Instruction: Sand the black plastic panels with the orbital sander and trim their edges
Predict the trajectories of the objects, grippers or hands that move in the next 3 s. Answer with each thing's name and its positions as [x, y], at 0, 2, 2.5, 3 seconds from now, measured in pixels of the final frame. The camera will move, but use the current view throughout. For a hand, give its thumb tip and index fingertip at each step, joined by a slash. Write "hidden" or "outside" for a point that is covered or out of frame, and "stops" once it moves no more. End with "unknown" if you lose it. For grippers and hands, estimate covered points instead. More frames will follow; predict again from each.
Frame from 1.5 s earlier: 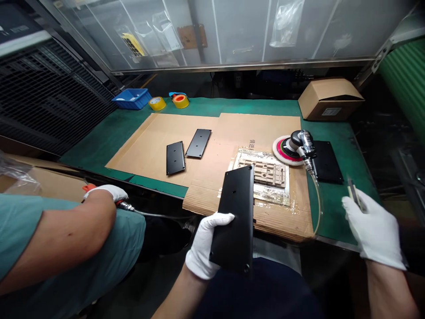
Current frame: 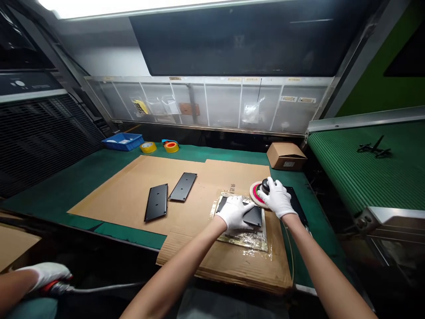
orbital sander with red pad: [263, 191] hidden [229, 207] [236, 224]

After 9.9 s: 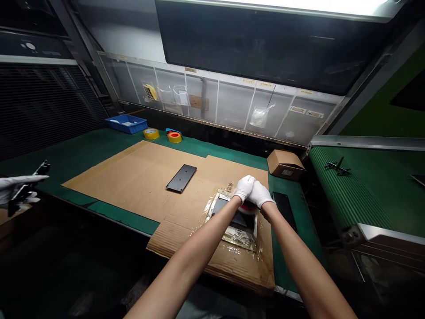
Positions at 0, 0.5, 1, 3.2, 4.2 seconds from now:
orbital sander with red pad: [248, 202] [255, 213] [243, 216] [218, 223] [232, 226]
left hand: [252, 179]/[257, 183] [259, 190]/[263, 195] [252, 194]/[257, 199] [225, 204]/[232, 205] [241, 210]/[249, 211]
right hand: [246, 193]/[249, 186] [252, 205]/[255, 198] [246, 211]/[248, 202] unknown

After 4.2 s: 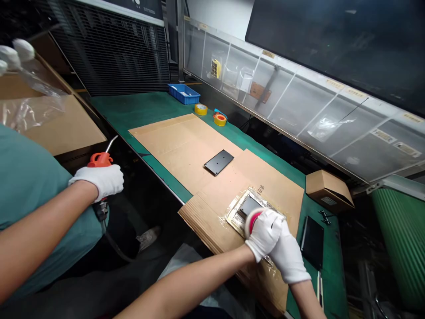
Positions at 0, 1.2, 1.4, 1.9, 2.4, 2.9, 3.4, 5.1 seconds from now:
black plastic panel: [251, 207] [251, 207] [251, 207] [251, 207] [251, 207] [251, 207] [251, 207] [188, 160]
orbital sander with red pad: [260, 227] [252, 215] [255, 213] [249, 220] [266, 236] [273, 235] [289, 207] [295, 212]
left hand: [279, 218]/[286, 222] [267, 200]/[274, 203] [265, 195]/[273, 199] [262, 203]/[269, 206] [288, 224]/[294, 226] [298, 231]/[304, 230] [237, 219]/[241, 211] [196, 157]/[188, 153]
right hand: [270, 233]/[272, 218] [257, 217]/[257, 201] [257, 211]/[261, 199] [255, 219]/[255, 206] [277, 237]/[278, 223] [284, 241]/[282, 227] [288, 199]/[299, 193] unknown

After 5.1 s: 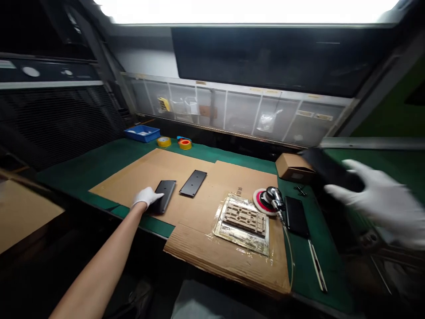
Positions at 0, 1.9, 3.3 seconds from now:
black plastic panel: hidden outside [242, 275]
metal trimming knife: [317, 265] outside [304, 252]
left hand: [167, 191]/[159, 191] outside/[236, 298] [244, 286]/[256, 263]

